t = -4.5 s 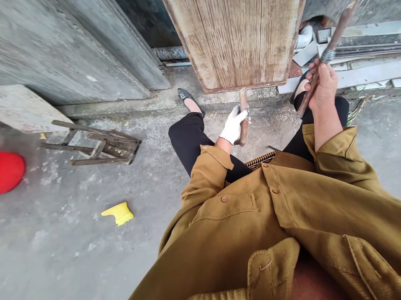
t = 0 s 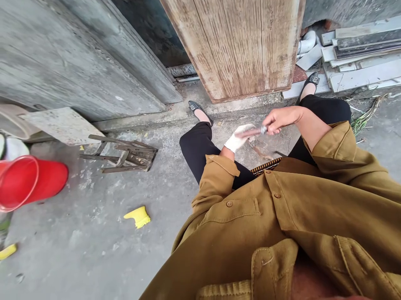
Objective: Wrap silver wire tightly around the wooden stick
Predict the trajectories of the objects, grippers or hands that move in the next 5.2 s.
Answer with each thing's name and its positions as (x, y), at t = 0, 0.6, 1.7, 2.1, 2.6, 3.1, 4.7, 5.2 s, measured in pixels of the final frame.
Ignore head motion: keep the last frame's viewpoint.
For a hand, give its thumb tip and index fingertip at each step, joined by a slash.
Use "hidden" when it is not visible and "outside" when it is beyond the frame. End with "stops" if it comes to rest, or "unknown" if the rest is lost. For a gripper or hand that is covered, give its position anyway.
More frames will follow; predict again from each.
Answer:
thick reddish-brown wooden stick: (263, 130) (269, 137) (259, 121) (267, 109) (270, 138) (265, 101) (253, 115) (271, 144)
thin bent wooden stick: (255, 147) hidden (258, 138) (261, 133) (251, 141) (260, 140) (252, 137) (257, 149)
silver wire: (263, 130) (269, 137) (260, 121) (266, 109) (271, 138) (265, 101) (253, 115) (272, 144)
left hand: (257, 130)/(257, 133) (254, 130)/(253, 134) (252, 126)/(251, 131) (265, 136)/(263, 140) (253, 127)/(252, 132) (264, 133)/(263, 138) (258, 127)/(259, 131) (261, 139)/(260, 141)
right hand: (268, 135)/(270, 136) (274, 139)/(276, 139) (263, 127)/(267, 127) (269, 114)/(272, 116) (276, 141)/(279, 139) (265, 107)/(268, 109) (258, 120)/(257, 119) (277, 143)/(274, 143)

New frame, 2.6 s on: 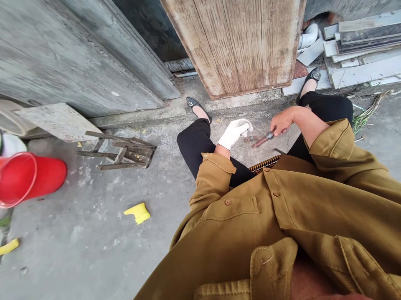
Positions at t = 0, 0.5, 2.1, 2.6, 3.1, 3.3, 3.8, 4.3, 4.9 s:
thick reddish-brown wooden stick: (269, 136) (265, 97) (252, 111) (270, 142) (259, 107) (264, 92) (257, 110) (252, 99) (266, 82)
thin bent wooden stick: (249, 138) (259, 137) (250, 134) (255, 147) (256, 129) (253, 123) (242, 116) (245, 129) (236, 131)
silver wire: (270, 136) (264, 97) (252, 111) (271, 141) (261, 108) (265, 93) (258, 111) (253, 100) (266, 82)
left hand: (251, 124)/(250, 129) (263, 130)/(262, 135) (257, 124)/(257, 129) (260, 136)/(259, 138) (258, 133)/(263, 125) (260, 129)/(262, 120) (244, 112)/(249, 116) (252, 131)/(252, 121) (246, 134)/(246, 125)
right hand: (275, 138)/(278, 137) (265, 103)/(267, 106) (257, 117)/(256, 116) (276, 141)/(273, 141) (266, 116)/(253, 117) (271, 101)/(257, 100) (259, 116)/(251, 112) (254, 107)/(248, 102) (267, 85)/(266, 90)

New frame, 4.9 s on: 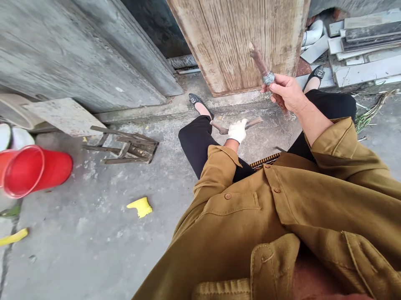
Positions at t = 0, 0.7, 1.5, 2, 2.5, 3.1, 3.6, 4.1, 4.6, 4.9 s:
thick reddish-brown wooden stick: (268, 78) (259, 92) (281, 117) (253, 115) (257, 112) (269, 136) (269, 133) (267, 95) (269, 91) (282, 92)
thin bent wooden stick: (237, 127) (247, 145) (250, 148) stops
silver wire: (268, 78) (259, 92) (265, 124) (255, 115) (257, 112) (268, 136) (270, 133) (267, 95) (268, 91) (280, 88)
left hand: (247, 131)/(248, 122) (252, 136)/(247, 127) (262, 130)/(261, 134) (248, 111)/(251, 118) (255, 113)/(259, 118) (263, 137)/(263, 139) (260, 122)/(263, 124) (264, 130)/(264, 134) (256, 130)/(254, 134) (257, 127)/(257, 132)
right hand: (269, 82)/(268, 86) (258, 99)/(258, 98) (272, 127)/(276, 126) (259, 121)/(264, 124) (260, 116)/(265, 119) (273, 137)/(276, 135) (276, 134)/(279, 134) (266, 100)/(270, 104) (273, 104)/(272, 106) (278, 93)/(281, 96)

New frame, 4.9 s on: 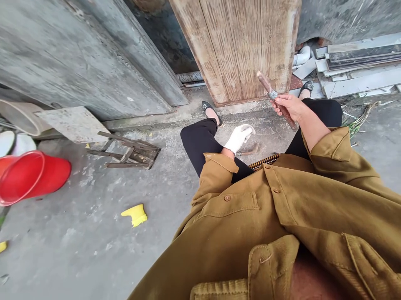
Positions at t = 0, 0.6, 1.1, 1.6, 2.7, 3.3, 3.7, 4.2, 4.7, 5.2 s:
thick reddish-brown wooden stick: (275, 98) (254, 114) (259, 110) (263, 109) (265, 108) (264, 109) (263, 110) (269, 117) (263, 120) (256, 120)
silver wire: (273, 95) (254, 114) (259, 108) (262, 108) (264, 107) (264, 109) (263, 109) (266, 113) (259, 117) (254, 122)
right hand: (272, 99)/(275, 102) (256, 121)/(261, 118) (251, 114)/(255, 114) (250, 114)/(256, 106) (255, 116)/(259, 109) (252, 116)/(256, 109) (253, 114)/(256, 108) (255, 118)/(258, 114) (251, 124)/(255, 122) (252, 124)/(258, 123)

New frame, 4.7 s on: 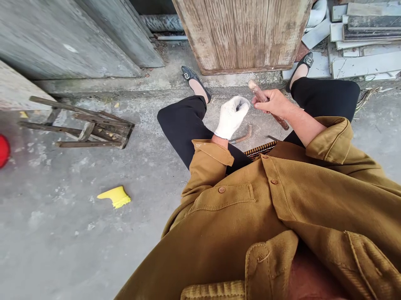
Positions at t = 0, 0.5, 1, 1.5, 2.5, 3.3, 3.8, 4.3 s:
thick reddish-brown wooden stick: (267, 103) (259, 102) (258, 101) (257, 101) (254, 109) (269, 99) (267, 98) (271, 91)
silver wire: (262, 98) (254, 103) (254, 104) (251, 103) (249, 110) (268, 95) (267, 95) (269, 88)
left hand: (243, 105)/(248, 106) (248, 109)/(250, 112) (248, 109)/(250, 112) (247, 107)/(249, 110) (248, 110)/(249, 113) (239, 99)/(235, 105) unknown
right hand: (252, 107)/(256, 104) (252, 106)/(260, 106) (254, 106)/(263, 107) (253, 106)/(261, 107) (252, 108)/(259, 110) (254, 96)/(260, 98) (251, 91)/(259, 90) (251, 86)/(259, 87)

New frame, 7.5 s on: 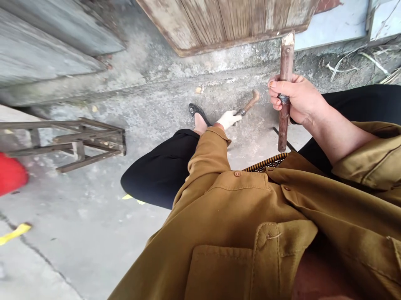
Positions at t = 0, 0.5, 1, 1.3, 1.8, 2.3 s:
thick reddish-brown wooden stick: (285, 93) (269, 97) (276, 77) (295, 83) (282, 81) (264, 78)
thin bent wooden stick: (243, 111) (237, 94) (243, 75) (267, 39) (256, 91) (247, 136)
silver wire: (284, 97) hidden hidden hidden hidden (233, 67)
left hand: (244, 119)/(242, 118) (233, 102)/(228, 102) (227, 39)/(238, 72) (230, 92)/(240, 101) (147, 114)/(155, 104) (237, 82)/(237, 74)
right hand: (265, 86)/(273, 88) (263, 107)/(266, 103) (268, 90)/(273, 89) (277, 69)/(282, 67) unknown

